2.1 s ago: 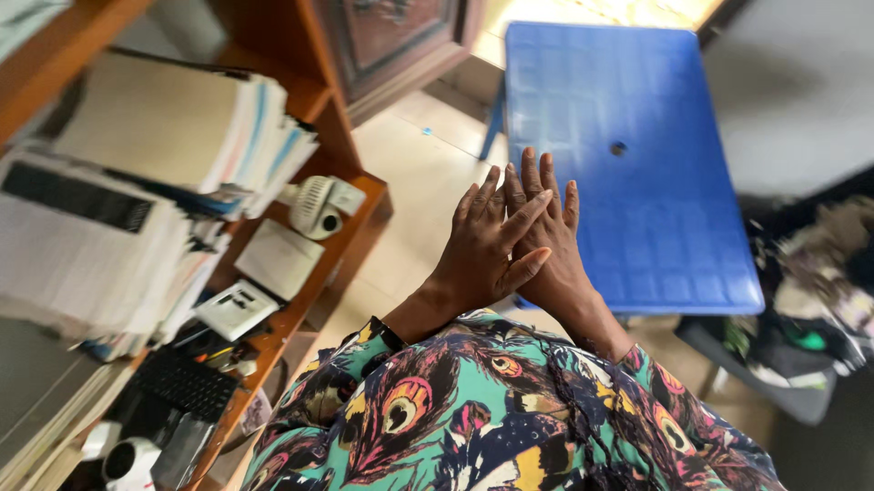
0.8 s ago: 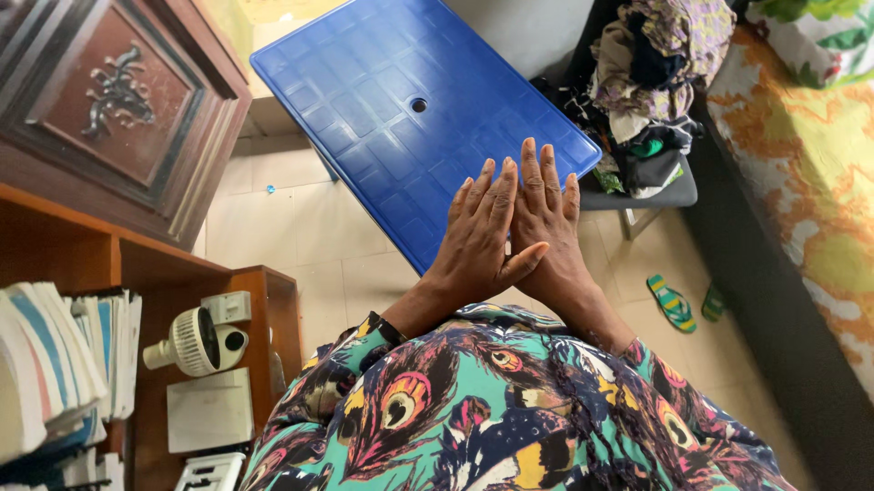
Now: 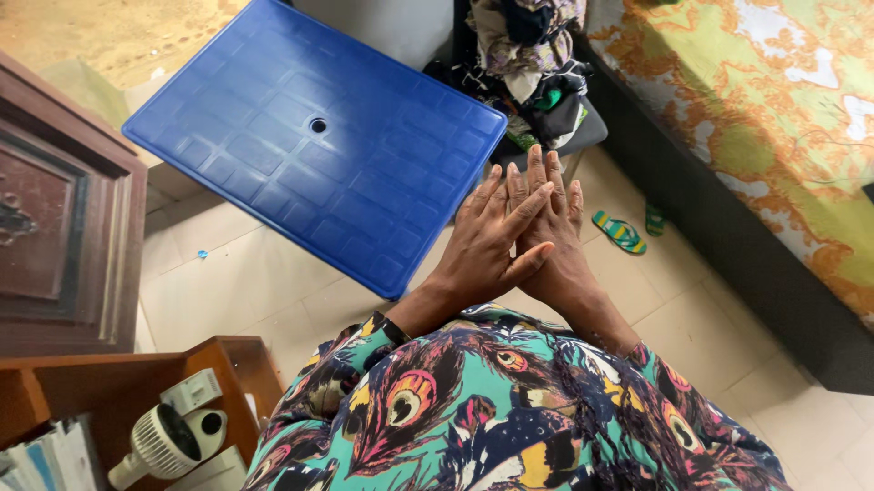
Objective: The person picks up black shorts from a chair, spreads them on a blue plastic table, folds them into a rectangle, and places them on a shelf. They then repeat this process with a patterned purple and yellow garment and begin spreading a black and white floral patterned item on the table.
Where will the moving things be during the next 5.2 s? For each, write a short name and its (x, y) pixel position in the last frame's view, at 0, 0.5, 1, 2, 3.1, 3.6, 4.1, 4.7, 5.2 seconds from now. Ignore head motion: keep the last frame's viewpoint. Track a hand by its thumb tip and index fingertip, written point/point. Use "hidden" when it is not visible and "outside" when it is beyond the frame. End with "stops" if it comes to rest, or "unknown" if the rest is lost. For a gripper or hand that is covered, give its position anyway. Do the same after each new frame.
purple and yellow patterned garment: (557, 10) (557, 10) (557, 10) (557, 10) (557, 10) outside outside outside outside
left hand: (549, 249)/(543, 185) (658, 194)/(643, 118) (709, 149)/(701, 74) (668, 19)/outside outside outside outside outside outside
right hand: (497, 232)/(512, 166) (591, 178)/(617, 111) (638, 143)/(673, 74) (618, 32)/outside outside outside outside outside outside

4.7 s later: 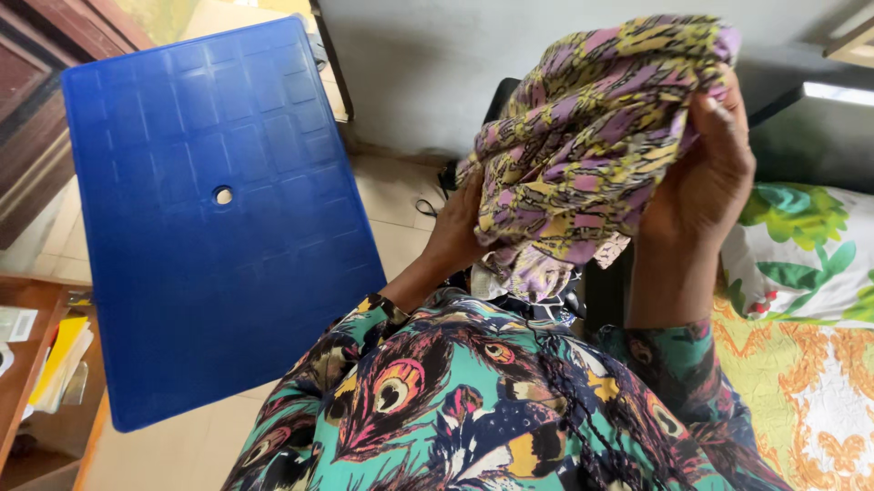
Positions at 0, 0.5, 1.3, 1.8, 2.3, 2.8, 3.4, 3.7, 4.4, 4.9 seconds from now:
purple and yellow patterned garment: (587, 143) (501, 148) (219, 217) (229, 218) (267, 241) (227, 220) (225, 223) (247, 229) (210, 186) (242, 207)
left hand: (504, 238)/(479, 169) (327, 181)/(334, 163) (126, 247)/(132, 231) (158, 248)/(130, 204) (139, 230)/(118, 209) outside outside outside outside outside
right hand: (703, 104)/(703, 68) (606, 66)/(596, 53) (209, 306)/(189, 251) (211, 201)/(191, 202) (202, 215)/(192, 211) (287, 169)/(278, 147) (290, 147)/(251, 162) (297, 162)/(312, 166) (269, 39)/(252, 43) (143, 26)/(136, 60)

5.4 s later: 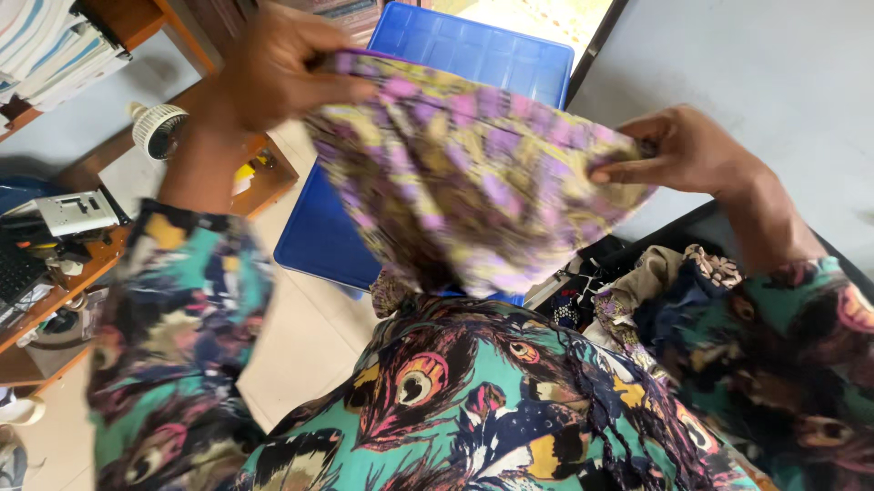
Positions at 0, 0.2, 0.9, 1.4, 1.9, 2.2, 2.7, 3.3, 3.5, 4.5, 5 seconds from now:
purple and yellow patterned garment: (467, 170) (468, 182) (480, 114) (462, 153) (468, 149) (534, 169) (519, 195) (471, 168) (465, 170) (465, 145) (487, 108)
left hand: (375, 101)/(356, 87) (338, 106)/(310, 83) unknown
right hand: (612, 176)/(603, 159) (636, 146)/(651, 117) (690, 60)/(719, 36) (688, 83)/(709, 71) (801, 42)/(773, 39) (749, 24)/(731, 48) (588, 74)/(618, 70) (496, 253)/(529, 187) (508, 232)/(560, 171) (623, 59)/(642, 24) unknown

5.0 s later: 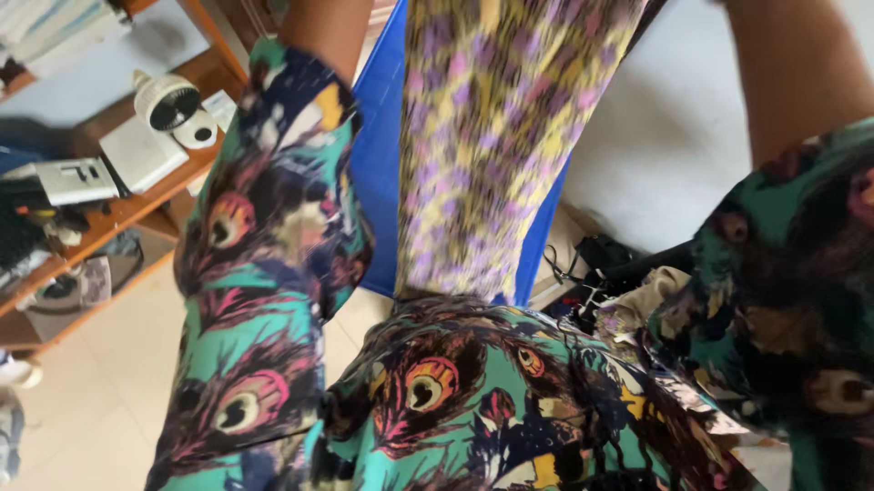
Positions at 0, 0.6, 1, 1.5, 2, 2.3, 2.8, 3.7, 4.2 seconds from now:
purple and yellow patterned garment: (505, 89) (539, 34) (466, 166) (456, 166) stops

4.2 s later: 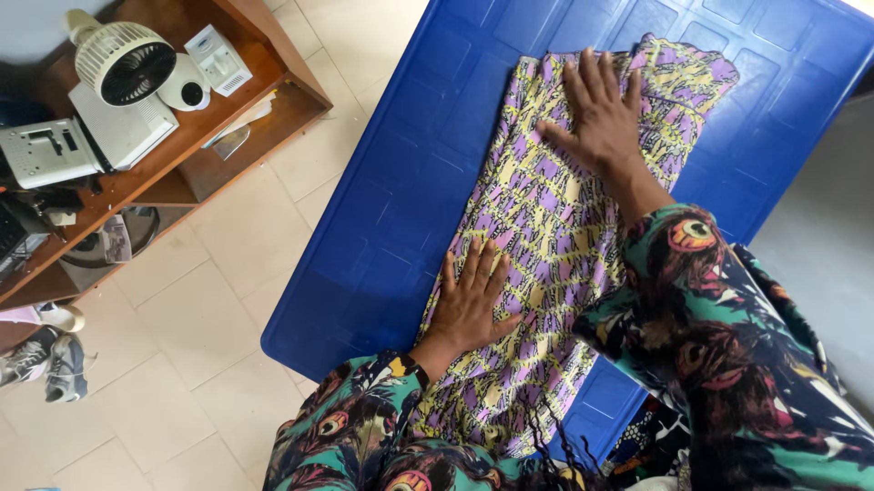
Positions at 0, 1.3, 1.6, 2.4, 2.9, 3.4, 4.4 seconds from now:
purple and yellow patterned garment: (567, 239) (567, 239) (567, 239) (530, 349) (568, 305) (571, 269) (565, 267)
left hand: (520, 315)/(503, 252) (473, 412)/(470, 346) (436, 403)/(451, 362) (440, 464)/(449, 439) (529, 247)/(526, 239) (562, 163)/(556, 150) (549, 289)/(539, 234)
right hand: (536, 129)/(567, 65) (504, 442)/(499, 388) (513, 413)/(500, 374) (552, 464)/(536, 427) (664, 276)/(667, 266) (663, 192)/(666, 183) (573, 221)/(620, 165)

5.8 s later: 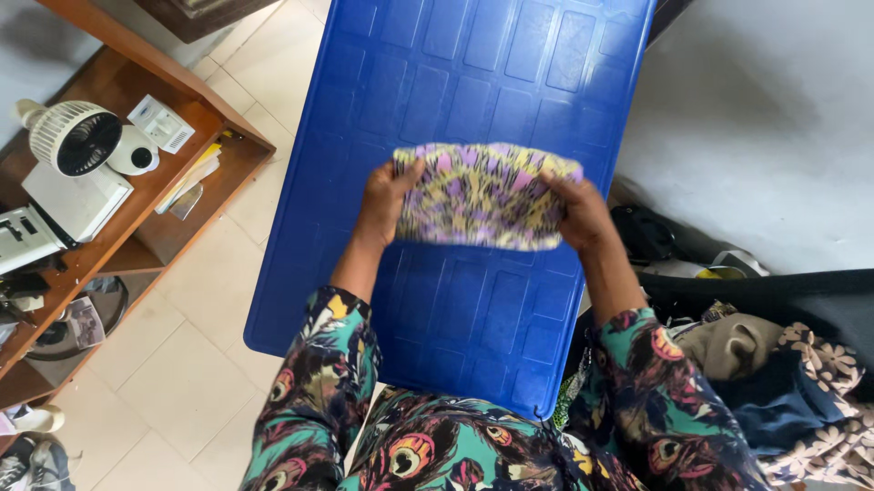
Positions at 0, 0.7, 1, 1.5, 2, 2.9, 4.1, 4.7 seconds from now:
purple and yellow patterned garment: (482, 196) (466, 257) (456, 255) (456, 255) (456, 255) (457, 232) (440, 256) (440, 256)
left hand: (420, 163)/(427, 163) (406, 283)/(392, 271) (461, 257)/(443, 217) (461, 263)/(442, 214) (458, 263)/(440, 216) (424, 245)/(438, 237) (451, 275)/(426, 239) (441, 276)/(403, 246)
right hand: (546, 174)/(537, 167) (518, 294)/(528, 275) (482, 247)/(508, 212) (467, 256)/(496, 213) (483, 244)/(521, 190) (447, 309)/(436, 271) (428, 220)/(443, 182) (467, 306)/(491, 260)

